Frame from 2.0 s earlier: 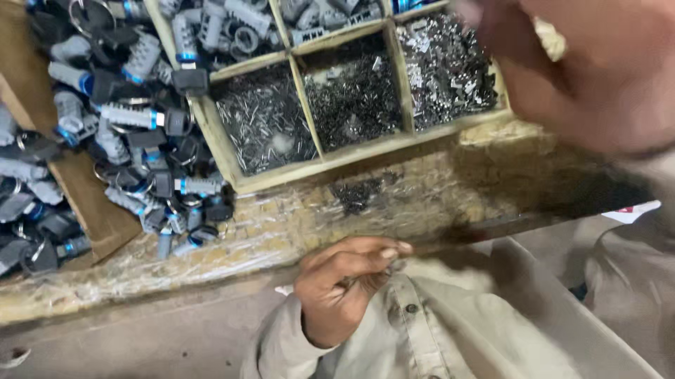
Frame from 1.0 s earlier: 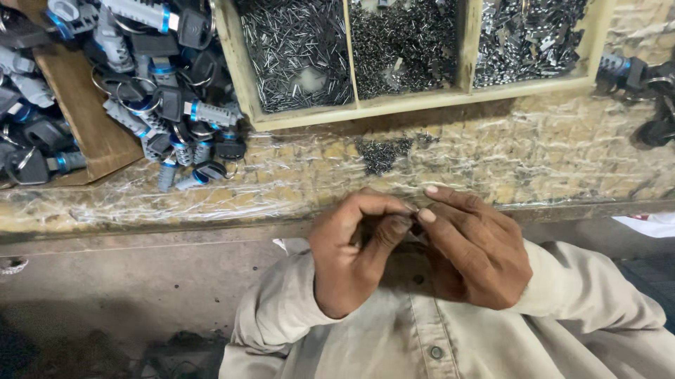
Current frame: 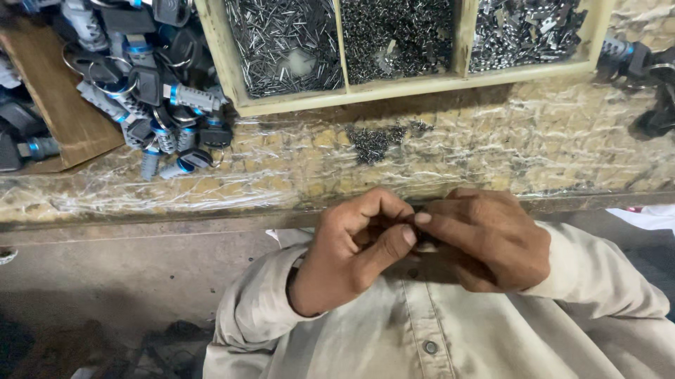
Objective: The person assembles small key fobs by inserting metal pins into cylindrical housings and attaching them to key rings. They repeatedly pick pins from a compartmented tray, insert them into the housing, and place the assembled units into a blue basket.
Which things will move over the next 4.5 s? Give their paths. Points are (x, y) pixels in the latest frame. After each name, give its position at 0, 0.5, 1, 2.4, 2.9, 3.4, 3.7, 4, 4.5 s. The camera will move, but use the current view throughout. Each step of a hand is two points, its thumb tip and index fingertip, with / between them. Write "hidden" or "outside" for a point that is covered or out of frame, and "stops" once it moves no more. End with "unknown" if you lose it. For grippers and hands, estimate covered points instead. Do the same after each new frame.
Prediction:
gray cylindrical housing: hidden (428, 226) (422, 250) (424, 231) (419, 226) (418, 221) (400, 212) (388, 211) (361, 242)
blue cap: hidden hidden hidden hidden hidden hidden (439, 204) (423, 201) (394, 228)
small metal shutter plate with pin: (413, 224) (405, 232) (412, 246) hidden hidden hidden hidden hidden hidden
left hand: (409, 233)/(408, 229) (389, 232)/(395, 225) (408, 261)/(398, 249) (419, 241)/(415, 237) (417, 234)/(413, 228) (415, 227)/(412, 223) (399, 219)/(392, 214) (393, 216)/(378, 217) (383, 234)/(386, 217)
right hand: (429, 243)/(431, 215) (444, 237)/(437, 194) (434, 247)/(437, 219) unknown

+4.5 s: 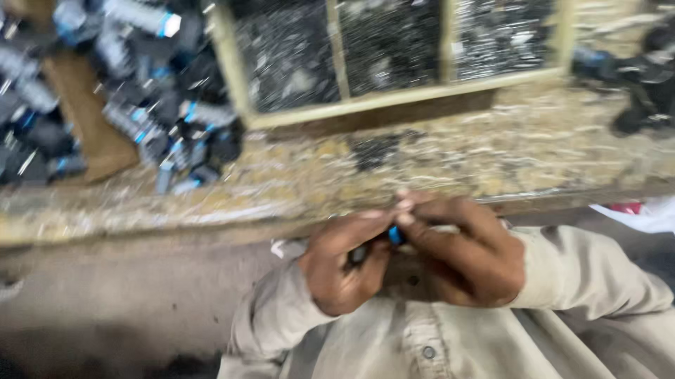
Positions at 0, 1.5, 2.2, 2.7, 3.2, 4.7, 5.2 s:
gray lock cylinder with black keys on a ring: (593, 65) (513, 181) (441, 193) (185, 106) stops
gray cylindrical housing: (364, 251) (384, 224) (387, 232) hidden hidden hidden hidden
blue cap: (394, 235) (397, 218) (402, 224) hidden hidden hidden hidden
left hand: (385, 243)/(386, 224) (375, 228)/(392, 199) (416, 252)/(392, 201) (380, 246)/(381, 183) (389, 235)/(381, 195) (415, 267)/(419, 262) (407, 267)/(411, 260)
right hand: (420, 247)/(416, 218) (438, 234)/(468, 204) (423, 230)/(399, 198) (502, 89)/(473, 52) (526, 66)/(525, 41) (503, 185)/(506, 161) (442, 231)/(456, 203)

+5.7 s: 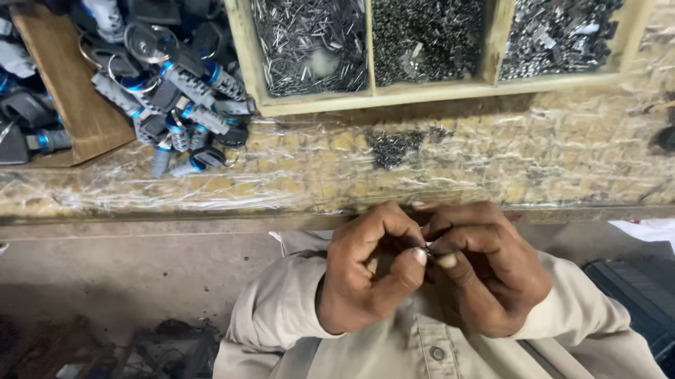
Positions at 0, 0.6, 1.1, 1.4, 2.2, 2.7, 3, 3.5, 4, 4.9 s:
small metal shutter plate with pin: (427, 252) (431, 244) (412, 247) (407, 237) (418, 234) (417, 239) (414, 237) (429, 248) (400, 229) (403, 252)
left hand: (419, 252)/(410, 250) (422, 246)/(411, 232) (403, 256)/(398, 239) (401, 244)/(402, 230) (404, 231)/(405, 221) (404, 239)/(405, 235) (400, 239)/(403, 229) (421, 247)/(415, 239) (391, 229)/(394, 225) (398, 247)/(401, 244)
right hand: (446, 248)/(444, 239) (457, 253)/(455, 239) (400, 86)/(364, 57) (342, 81)/(321, 44) (445, 234)/(444, 228) (441, 244)/(440, 238) (434, 229)/(435, 216) (443, 254)/(453, 236) outside (443, 262)/(443, 226)

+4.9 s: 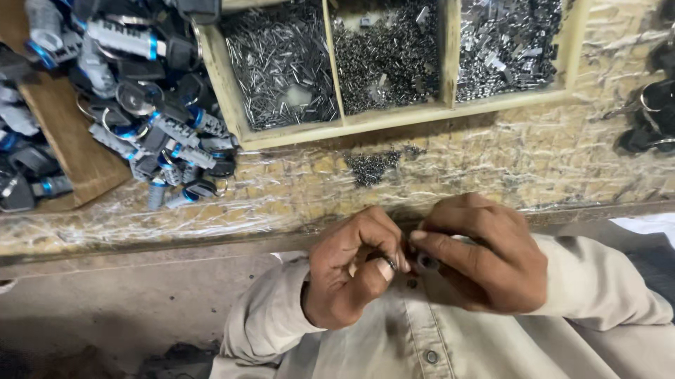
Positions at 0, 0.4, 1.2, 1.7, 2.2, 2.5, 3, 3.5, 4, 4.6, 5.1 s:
gray cylindrical housing: (426, 260) (427, 255) (450, 247) (400, 261) (410, 261) (407, 253) (385, 231) (394, 242) (417, 287) (404, 266) (392, 254)
blue cap: hidden hidden hidden hidden hidden (456, 216) (452, 214) (431, 242) (431, 294) (412, 264) (404, 250)
left hand: (386, 259)/(390, 255) (394, 265)/(390, 259) (445, 271)/(431, 242) (404, 266)/(395, 259) (401, 267)/(401, 257) (405, 252)/(402, 243) (390, 237)/(372, 241) (392, 230)/(388, 227) (420, 291)/(416, 265) (423, 269)/(419, 241) (397, 248)/(392, 225)
right hand: (434, 269)/(429, 235) (443, 265)/(426, 237) (417, 250)/(424, 220) outside (551, 23)/outside (468, 223)/(466, 202) (470, 220)/(454, 193) (441, 241)/(453, 219) (410, 291)/(425, 290) (602, 106)/(652, 62) (471, 258)/(461, 236)

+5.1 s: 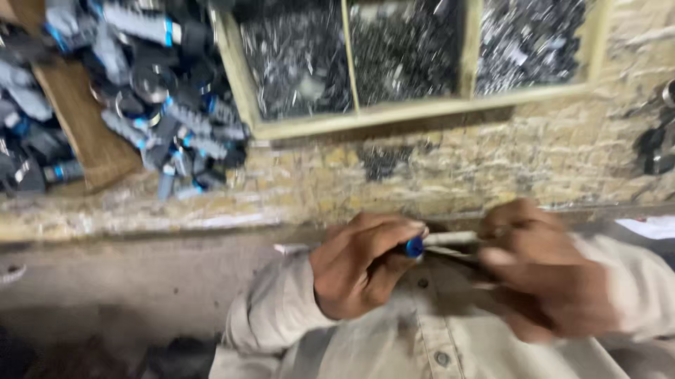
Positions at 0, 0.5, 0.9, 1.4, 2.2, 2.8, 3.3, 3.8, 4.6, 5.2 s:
gray cylindrical housing: (404, 249) (521, 162) (618, 90) (617, 87) (616, 81) stops
blue cap: (415, 247) hidden hidden hidden (635, 87) stops
black keys on a ring: (469, 248) (458, 240) hidden hidden (654, 82) stops
small metal shutter plate with pin: hidden hidden hidden hidden hidden (414, 279) (448, 307) (450, 288) (424, 258) (433, 252)
left hand: (408, 245)/(404, 221) (425, 252)/(436, 231) (444, 270)/(431, 205) (432, 261)/(419, 216) (373, 257)/(377, 254) (410, 280)/(407, 272) (438, 309)/(436, 294) (440, 286)/(431, 272) (411, 258)/(408, 253) (422, 261)/(420, 257)
right hand: (483, 257)/(474, 234) (453, 263)/(454, 251) (579, 152)/(563, 90) (563, 88)/(573, 59) (465, 197)/(462, 166) (466, 258)/(470, 239) (445, 305)/(465, 300) (468, 277)/(460, 257) (456, 259)/(452, 249) (459, 245)/(458, 242)

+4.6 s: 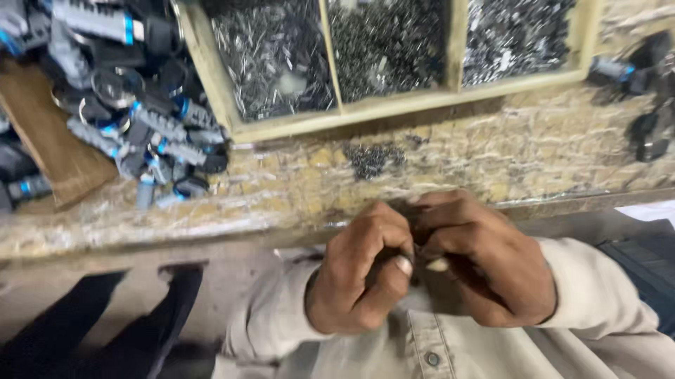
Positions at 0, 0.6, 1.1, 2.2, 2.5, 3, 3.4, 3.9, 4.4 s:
small metal shutter plate with pin: (416, 256) (426, 248) (405, 248) (403, 236) (376, 227) (401, 242) (416, 244) (422, 240) (424, 251)
left hand: (403, 256)/(399, 251) (415, 258)/(413, 253) (394, 247)/(398, 232) (394, 240)/(393, 232) (365, 236)/(374, 218) (391, 237)/(391, 227) (406, 244)/(406, 238) (411, 244)/(411, 235) (413, 248)/(413, 240)
right hand: (449, 255)/(444, 245) (452, 240)/(451, 237) (353, 146)/(323, 120) (362, 95)/(344, 59) (384, 126)/(371, 127) (423, 236)/(429, 231) (434, 241)/(441, 243) (434, 248)/(439, 227) (430, 257)/(436, 240)

